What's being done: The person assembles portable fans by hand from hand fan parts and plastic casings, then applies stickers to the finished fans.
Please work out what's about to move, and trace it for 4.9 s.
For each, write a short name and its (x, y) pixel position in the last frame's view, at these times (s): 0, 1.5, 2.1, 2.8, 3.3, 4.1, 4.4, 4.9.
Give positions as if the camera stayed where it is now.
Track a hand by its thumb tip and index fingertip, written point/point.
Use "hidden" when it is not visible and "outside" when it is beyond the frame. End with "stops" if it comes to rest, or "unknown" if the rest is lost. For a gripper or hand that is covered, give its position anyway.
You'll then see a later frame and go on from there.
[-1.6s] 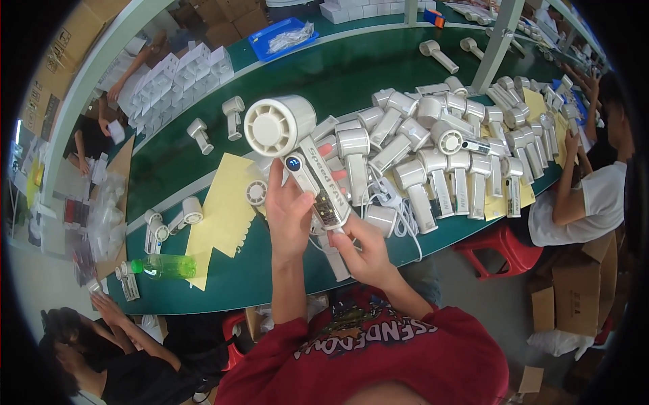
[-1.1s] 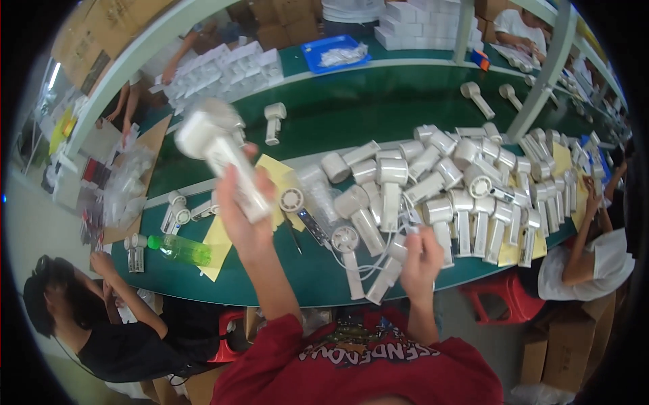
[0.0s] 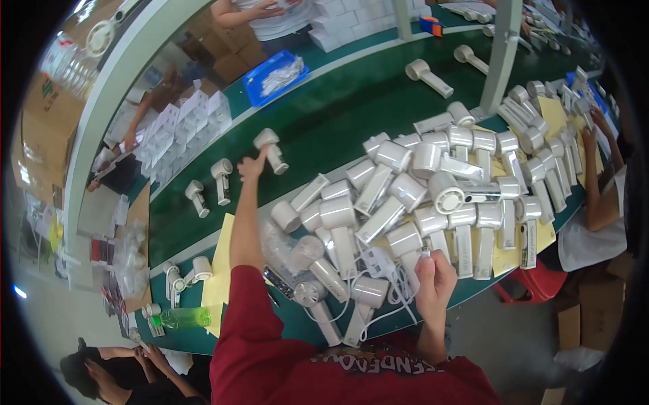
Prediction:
white handheld fan: (428, 78) (294, 299) (237, 313) (230, 299) (228, 283) (212, 241) (264, 172) (283, 144)
white charging cable: (426, 254) (318, 319) (313, 320) (307, 320) (312, 298) (394, 271) (410, 260) (449, 251)
left hand: (265, 147)/(246, 159) (283, 247)/(315, 237) (255, 288)/(237, 263) (268, 295)/(254, 242) (265, 268)/(264, 244) (203, 233)/(231, 213) (261, 158)/(283, 160) (283, 144)/(276, 149)
right hand: (429, 255)/(422, 270) (320, 326)/(324, 318) (308, 323)/(311, 319) (302, 322)/(298, 314) (304, 304)/(314, 305) (397, 280)/(388, 283) (414, 268)/(404, 270) (455, 257)/(442, 262)

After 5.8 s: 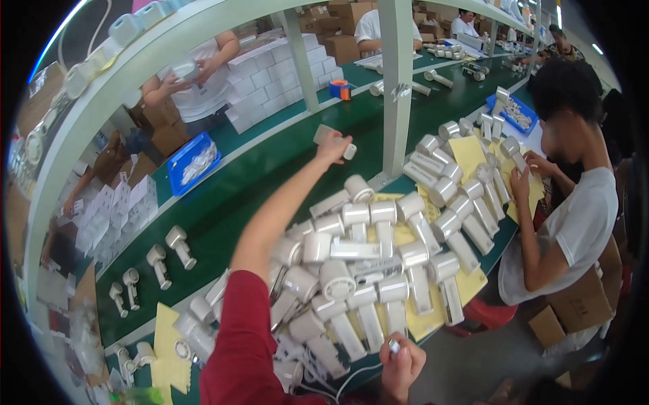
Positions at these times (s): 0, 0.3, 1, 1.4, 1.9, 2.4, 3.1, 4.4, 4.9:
white handheld fan: (334, 142) (206, 284) outside (127, 391) (133, 386) (129, 389) (132, 382) (193, 340) (193, 336)
white charging cable: (394, 346) (340, 362) (225, 378) (237, 378) (240, 376) (241, 371) (235, 373) (266, 375) (264, 375)
left hand: (351, 138)/(342, 136) (231, 225)/(235, 187) (170, 343)/(180, 328) (199, 345)/(198, 326) (190, 338)/(215, 319) (191, 340)/(206, 316) (193, 346)/(204, 317) (237, 353)/(231, 328) (233, 349)/(230, 324)
right hand: (408, 349)/(391, 360) (347, 364)/(332, 372) (225, 383)/(228, 378) (234, 382)/(237, 381) (237, 380)/(240, 379) (239, 374)/(240, 374) (232, 375)/(234, 375) (258, 374)/(270, 375) (258, 372)/(270, 373)

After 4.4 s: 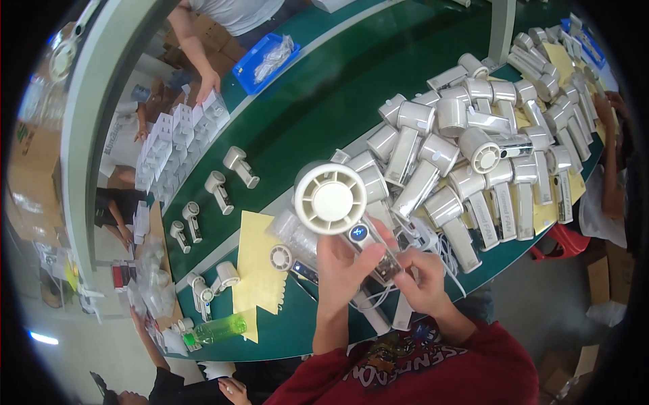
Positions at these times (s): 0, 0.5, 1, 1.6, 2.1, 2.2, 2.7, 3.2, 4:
white handheld fan: (351, 223) (346, 222) (303, 233) (296, 241) (311, 233) (312, 233) (291, 254) (256, 219) (262, 140)
white charging cable: (400, 275) (399, 275) (366, 289) (361, 296) (365, 295) (366, 296) (366, 298) (348, 275) (437, 251)
left hand: (381, 244)/(366, 212) (377, 239)/(367, 206) (320, 243)/(326, 208) (310, 252)/(316, 210) (320, 252)/(332, 208) (323, 253)/(332, 209) (325, 292)/(325, 209) (235, 211)/(254, 203) (253, 132)/(259, 133)
right hand: (390, 275)/(402, 274) (393, 272)/(405, 271) (364, 297)/(368, 294) (355, 303)/(358, 297) (362, 301)/(359, 298) (363, 302)/(360, 300) (360, 305)/(361, 299) (375, 289)/(366, 278) (437, 262)/(432, 252)

